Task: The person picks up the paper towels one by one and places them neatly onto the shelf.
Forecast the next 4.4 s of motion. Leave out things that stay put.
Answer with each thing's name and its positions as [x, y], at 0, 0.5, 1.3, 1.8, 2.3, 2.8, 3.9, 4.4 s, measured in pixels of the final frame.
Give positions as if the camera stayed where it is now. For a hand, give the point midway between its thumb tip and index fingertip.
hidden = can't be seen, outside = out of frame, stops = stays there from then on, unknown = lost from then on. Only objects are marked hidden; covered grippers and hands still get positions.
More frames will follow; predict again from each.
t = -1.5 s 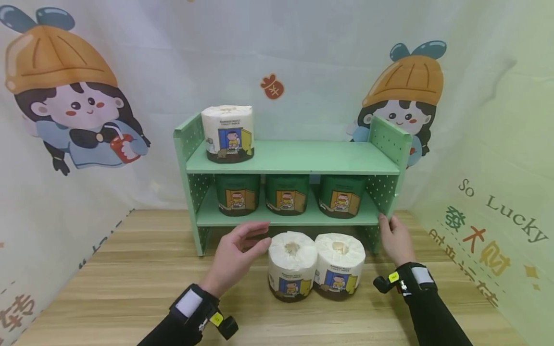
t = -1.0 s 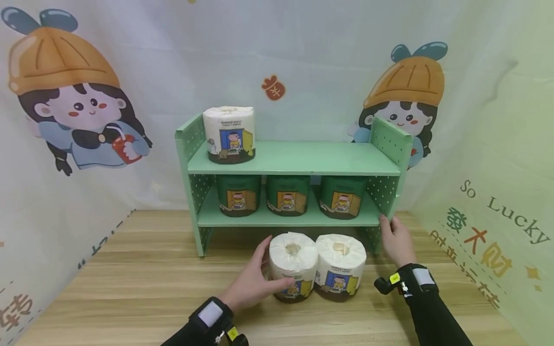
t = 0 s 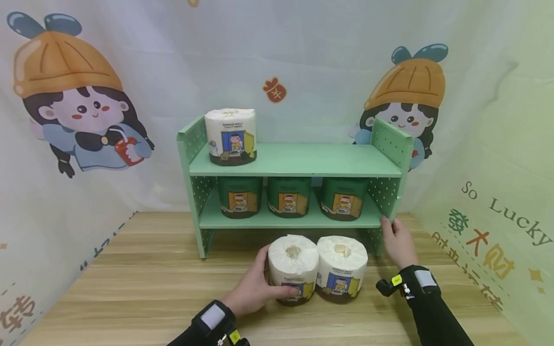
white wrapped paper roll: [293, 270] [291, 272] [290, 273] [289, 271] [289, 268] [290, 256] [294, 171] [291, 157]
left hand: [279, 257] [280, 259] [278, 259] [277, 256] [277, 253] [276, 242] [277, 162] [277, 153]

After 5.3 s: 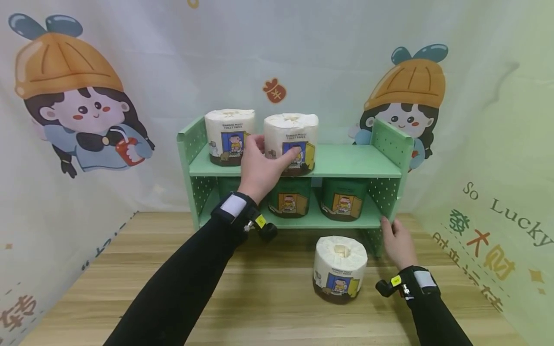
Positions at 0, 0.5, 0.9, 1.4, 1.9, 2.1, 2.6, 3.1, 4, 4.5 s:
left hand: [275, 145] [279, 143] [281, 143] [280, 142] [269, 149] [273, 160] [286, 194] [296, 216] [314, 249] [315, 252]

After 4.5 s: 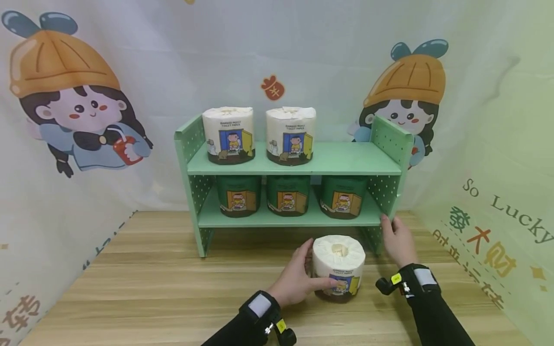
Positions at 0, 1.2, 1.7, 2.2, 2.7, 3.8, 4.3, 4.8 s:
white wrapped paper roll: [338, 268] [335, 272] [337, 272] [340, 262] [347, 238] [351, 169] [349, 161] [350, 156]
left hand: [314, 251] [319, 257] [320, 256] [321, 246] [327, 222] [331, 160] [330, 153] [330, 149]

